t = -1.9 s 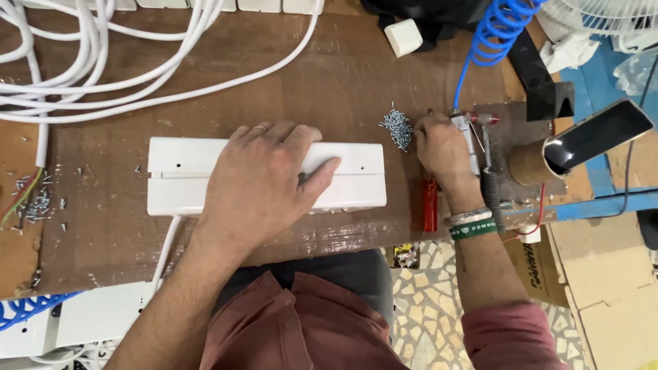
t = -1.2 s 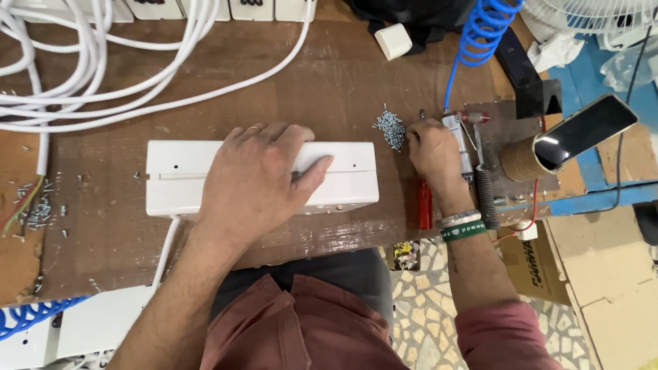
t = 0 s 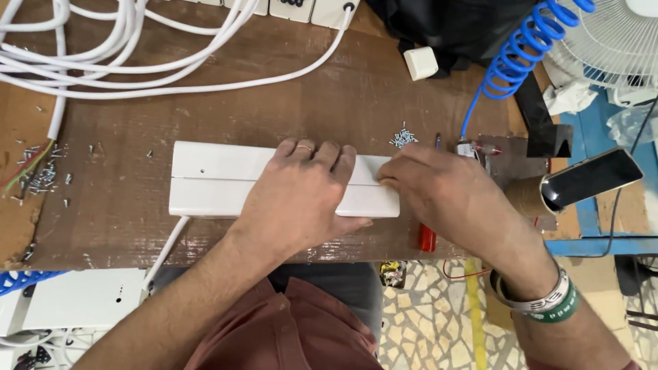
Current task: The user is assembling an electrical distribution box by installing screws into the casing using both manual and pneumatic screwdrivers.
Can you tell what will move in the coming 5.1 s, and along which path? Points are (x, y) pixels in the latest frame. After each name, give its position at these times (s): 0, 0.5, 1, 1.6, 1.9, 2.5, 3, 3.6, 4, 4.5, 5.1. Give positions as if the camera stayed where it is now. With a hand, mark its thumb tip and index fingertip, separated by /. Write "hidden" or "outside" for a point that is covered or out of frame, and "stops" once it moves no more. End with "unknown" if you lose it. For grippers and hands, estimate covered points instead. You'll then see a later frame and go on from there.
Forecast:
left hand: (361, 227)/(338, 150) (360, 226)/(340, 148) (363, 225)/(339, 148) (361, 225)/(340, 147) (362, 223)/(337, 151) (362, 222)/(339, 151) (363, 222)/(340, 146) (365, 220)/(344, 146) (363, 223)/(341, 148) (368, 215)/(346, 143) (370, 221)/(339, 146)
right hand: (400, 190)/(388, 176) (393, 192)/(380, 173) (386, 179)/(386, 169) (384, 182)/(383, 160) (382, 180)/(390, 161) (385, 180)/(393, 168) (383, 183)/(394, 157) (383, 173)/(398, 166) (384, 178)/(396, 162) (383, 170)/(401, 159) (460, 174)/(487, 172)

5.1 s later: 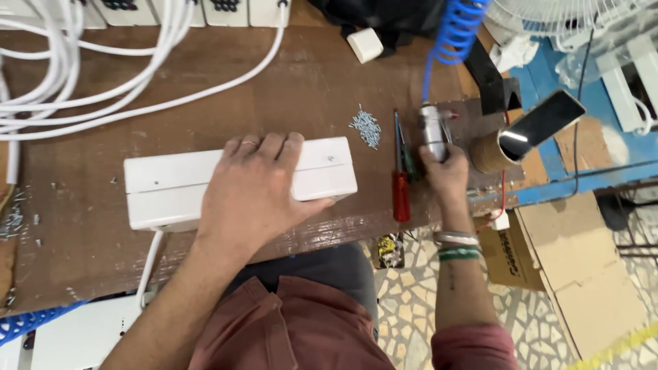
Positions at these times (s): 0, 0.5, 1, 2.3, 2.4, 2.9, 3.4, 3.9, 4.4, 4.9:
silver pneumatic screwdriver with blue hose: (435, 138) (514, 87) (388, 47) (403, 68) (459, 55) (491, 64) (482, 94) (418, 73) (384, 78) (394, 80)
left hand: (329, 206)/(285, 140) (334, 200)/(308, 149) (316, 170)/(314, 161) (312, 165)/(314, 153) (321, 163)/(321, 151) (326, 167)/(318, 128) (320, 162)/(307, 120) (322, 161)/(313, 112) (312, 159)/(307, 119) (301, 165)/(301, 153)
right hand: (425, 150)/(450, 143) (486, 106)/(452, 81) (331, 81)/(329, 44) (336, 91)/(341, 46) (380, 72)/(388, 32) (466, 51)/(448, 23) (436, 92)/(437, 48) (352, 92)/(364, 47) (313, 113)/(343, 58) (317, 123)/(333, 74)

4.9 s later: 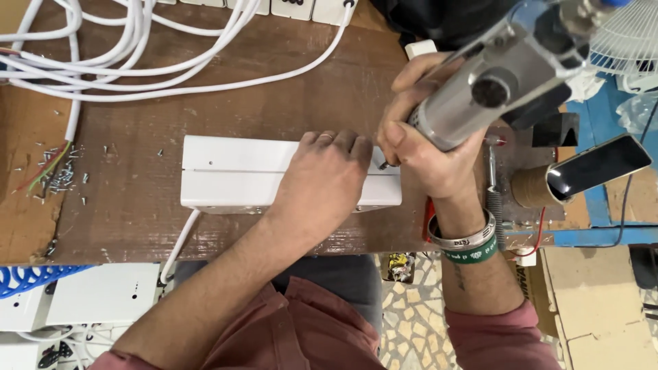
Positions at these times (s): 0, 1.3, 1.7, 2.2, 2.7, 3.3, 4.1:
white rectangular distribution box: (291, 175) (284, 177) (287, 171) (286, 173) (291, 183) (288, 189) (290, 188)
silver pneumatic screwdriver with blue hose: (478, 92) (469, 99) (515, 111) (463, 80) (607, 116) (488, 191) (478, 200)
red-handled screwdriver: (429, 216) (429, 216) (429, 216) (429, 216) (429, 216) (429, 216) (543, 205)
left hand: (353, 164)/(354, 152) (382, 213)/(354, 155) (384, 209)/(346, 153) (382, 210)/(349, 147) (383, 206)/(378, 158) (379, 177)/(370, 176) (365, 164)/(372, 158)
right hand: (388, 125)/(411, 78) (378, 148)/(393, 109) (402, 137)/(421, 95) (377, 125)/(391, 92) (470, 103)/(505, 55) (466, 202)/(502, 182) (523, 190)/(543, 193)

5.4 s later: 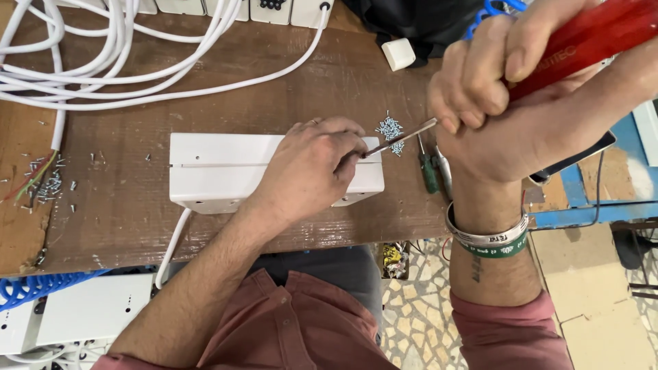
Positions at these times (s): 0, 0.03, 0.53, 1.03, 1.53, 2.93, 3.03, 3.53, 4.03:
red-handled screwdriver: (535, 74) (535, 74) (513, 62) (427, 104) (457, 114) (538, 125) (560, 139) (412, 152) (405, 152)
left hand: (349, 161)/(357, 155) (349, 160)/(358, 154) (369, 162)/(375, 142) (378, 158)/(365, 148) (377, 163)/(371, 155) (346, 124)/(350, 108) (244, 100)/(248, 69) (193, 121)/(175, 111) (274, 146)/(258, 130)
right hand: (645, 57)/(513, 75) (634, 57)/(511, 79) outside/(504, 101) outside/(541, 59) (605, 12)/(509, 82) (614, 90)/(558, 83) (639, 113)/(586, 97) (404, 158)/(414, 158) (401, 161)/(411, 160)

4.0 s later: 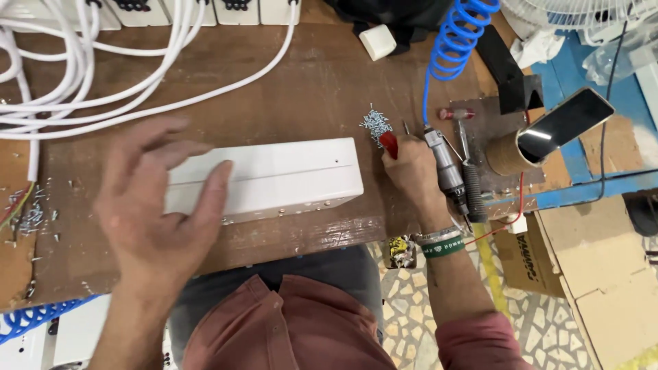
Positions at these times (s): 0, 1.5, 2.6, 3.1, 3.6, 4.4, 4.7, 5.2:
white rectangular distribution box: (252, 183) (252, 183) (232, 176) (230, 174) (226, 173) (230, 171) (228, 174) (223, 175)
red-handled screwdriver: (389, 144) (484, 220) (387, 60) (281, 23) outside (349, 53) (341, 46) (366, 73)
small metal screw: hidden (290, 248) (295, 155) (202, 120) (173, 104) (269, 137) (253, 137) (279, 146)
left hand: (224, 161)/(199, 147) (294, 249)/(304, 241) (307, 160)/(318, 153) (328, 200)/(307, 130) (325, 199)/(310, 133) stops
right hand: (386, 153)/(396, 151) (596, 184)/(562, 227) outside/(452, 43) outside/(393, 13) outside/(390, 39) outside outside/(473, 26) outside/(503, 7)

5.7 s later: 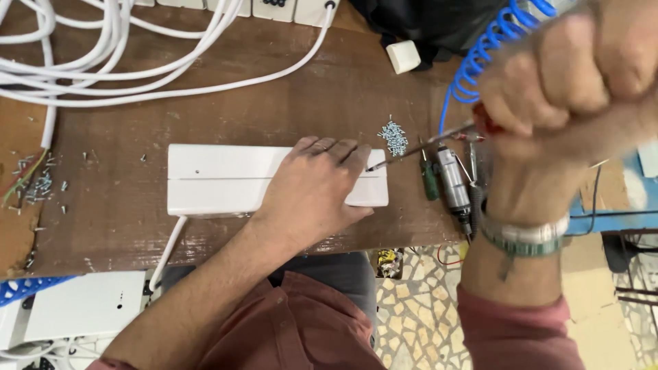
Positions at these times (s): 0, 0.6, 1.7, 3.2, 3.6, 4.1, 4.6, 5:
white rectangular distribution box: (278, 179) (276, 179) (304, 178) (311, 200) stops
silver pneumatic screwdriver with blue hose: (454, 185) (454, 185) (464, 171) (524, 190) (530, 196) (530, 201) (524, 187) (515, 192)
red-handled screwdriver: (481, 121) (456, 132) (343, 141) stops
left hand: (368, 215)/(357, 148) (366, 212)/(359, 148) (370, 208)/(369, 144) (513, 187)/(479, 167) (506, 194)/(481, 181) (498, 192)/(477, 183) (503, 180)/(482, 166) (490, 186)/(468, 171)
right hand: outside/(625, 86) (642, 56)/(612, 111) (453, 177)/(491, 164) (453, 180)/(456, 192) (458, 187)/(463, 186) (461, 192)/(464, 195) (458, 180)/(460, 190) (456, 184)/(463, 192)

